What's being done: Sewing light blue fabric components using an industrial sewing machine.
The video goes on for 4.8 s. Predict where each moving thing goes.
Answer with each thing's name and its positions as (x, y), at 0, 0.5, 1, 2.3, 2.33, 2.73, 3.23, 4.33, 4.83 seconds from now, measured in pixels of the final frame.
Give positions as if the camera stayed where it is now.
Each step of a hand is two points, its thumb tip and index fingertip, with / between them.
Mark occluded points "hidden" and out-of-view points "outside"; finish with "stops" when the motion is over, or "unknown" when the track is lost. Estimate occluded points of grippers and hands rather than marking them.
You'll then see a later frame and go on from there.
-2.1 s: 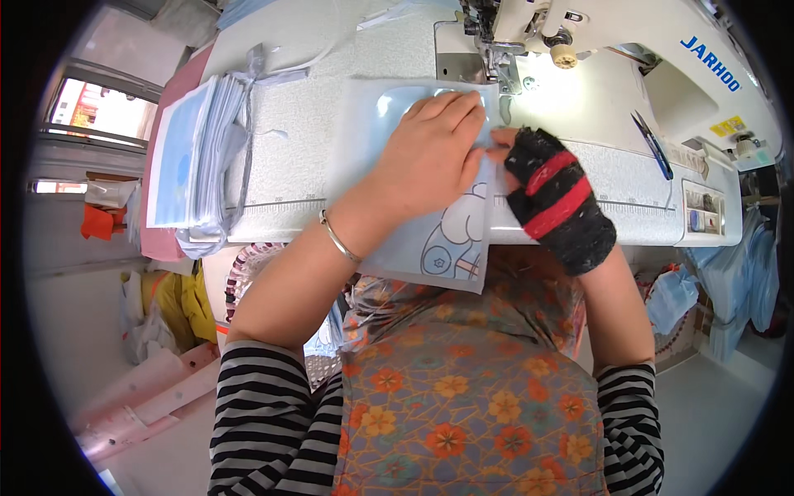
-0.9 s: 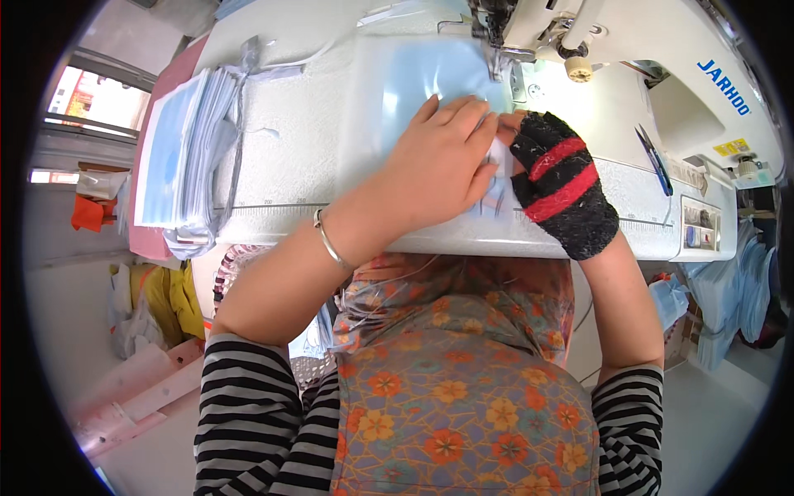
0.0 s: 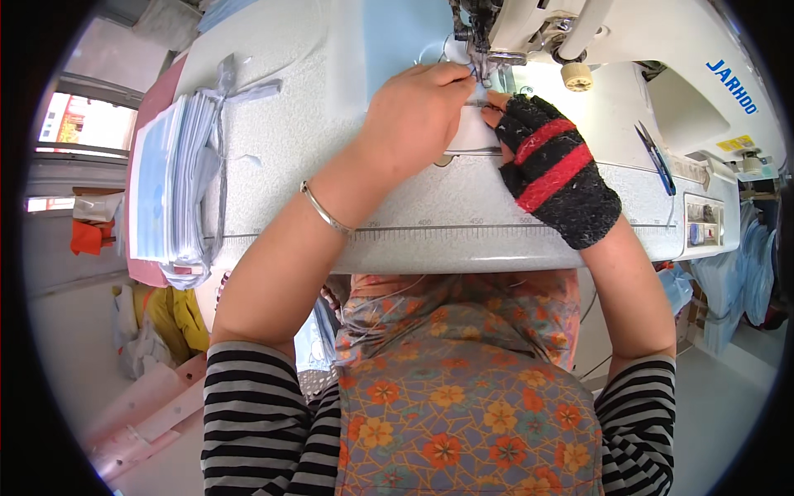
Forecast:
light blue panel with cartoon print: (416, 50) (412, 46) (379, 110) (384, 80) (383, 77) (379, 71) (387, 56) (391, 117) (430, 164)
translucent plastic offcut: hidden hidden hidden hidden hidden hidden (277, 83) (369, 14) (369, 14)
left hand: (453, 105)/(469, 87) (450, 102)/(469, 85) (446, 114)/(462, 99) (445, 111)/(473, 94) (443, 108)/(473, 90) (448, 95)/(470, 81) (281, 83)/(269, 61) (432, 158)/(435, 141) (474, 159)/(473, 99)

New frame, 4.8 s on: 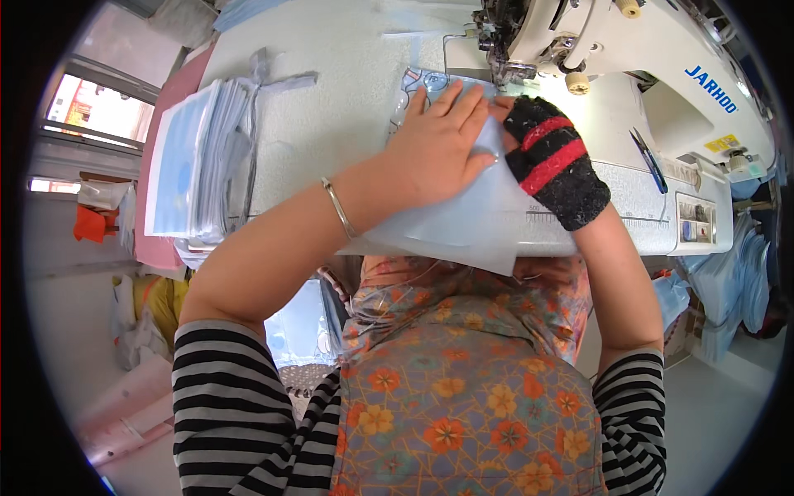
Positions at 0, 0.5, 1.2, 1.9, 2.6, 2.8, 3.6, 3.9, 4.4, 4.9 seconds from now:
light blue panel with cartoon print: (444, 161) (447, 161) (449, 123) (438, 68) (416, 78) (410, 82) (408, 63) (412, 53) (394, 100) (297, 293)
left hand: (483, 158)/(483, 105) (487, 161)/(477, 104) (479, 160)/(489, 120) (461, 114)/(483, 98) (466, 138)/(476, 104) (470, 146)/(477, 108) (471, 114)/(479, 98) (441, 85)/(445, 70) (392, 140)/(399, 124) (308, 328)/(311, 303)
right hand: (515, 139)/(494, 111) (517, 144)/(497, 118) (518, 147)/(500, 128) (500, 154)/(494, 120) (502, 152)/(495, 117) (507, 146)/(497, 111) (514, 131)/(503, 112) (519, 125)/(510, 113) (521, 129)/(512, 119) (468, 150)/(440, 131)

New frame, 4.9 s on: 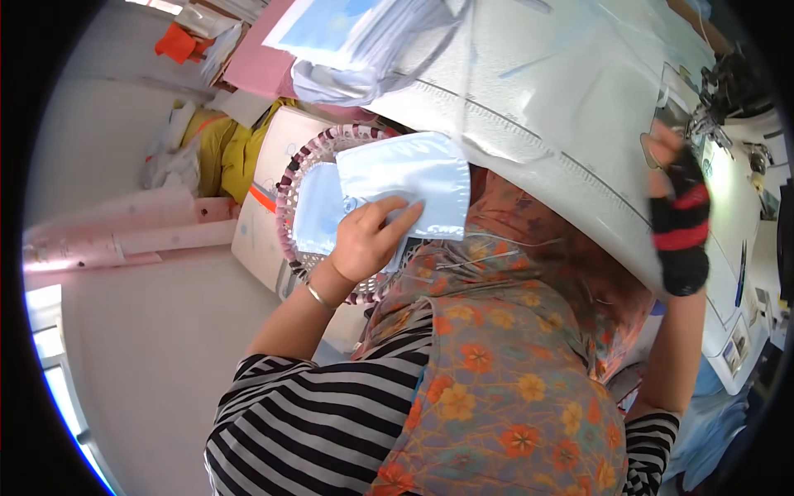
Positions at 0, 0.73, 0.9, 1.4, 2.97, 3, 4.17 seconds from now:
light blue panel with cartoon print: (404, 186) (384, 235) stops
light blue panel with translucent sheet: (329, 19) (329, 19) (329, 19) (329, 19) outside outside (590, 162)
translucent plastic offcut: (558, 87) (584, 42) (618, 42) (653, 10) (676, 13) (676, 13) hidden
left hand: (392, 227)/(418, 205) (398, 185)/(393, 151) (533, 129)/(551, 54) (663, 35)/(659, 25) (385, 13)/(371, 9) (386, 15)/(372, 8) (634, 219)/(635, 200)
right hand: (653, 168)/(644, 136) (576, 76)/(571, 58) (598, 56)/(602, 40) (635, 176)/(632, 148) (668, 162)/(664, 151) (668, 162)/(664, 150) (662, 221)/(664, 195)

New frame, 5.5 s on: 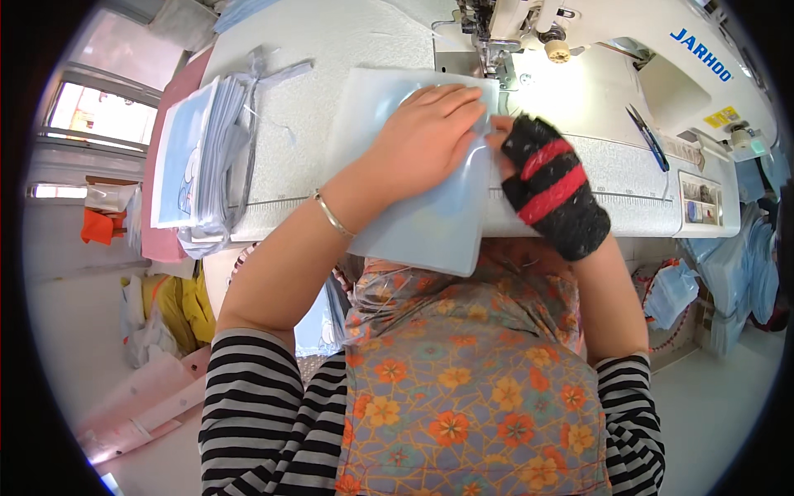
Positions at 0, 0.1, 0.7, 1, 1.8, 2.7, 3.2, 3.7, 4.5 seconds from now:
light blue panel with translucent sheet: (422, 171) (434, 168) (439, 154) (444, 155) (438, 142) (429, 50) (426, 46) (417, 45) (410, 131)
left hand: (470, 132)/(484, 110) (482, 127)/(492, 101) (480, 109)/(487, 81) (445, 95)/(448, 74) (490, 177)/(499, 143) (464, 112)/(480, 95) (460, 93)/(477, 79) (456, 86)/(478, 72) (491, 141)/(488, 93)
right hand: (513, 158)/(494, 139) (522, 133)/(500, 110) (520, 124)/(498, 108) (518, 121)/(499, 104) (516, 125)/(500, 111) (519, 123)/(497, 105) (516, 122)/(492, 101) (513, 120)/(493, 102) (518, 128)/(500, 108)

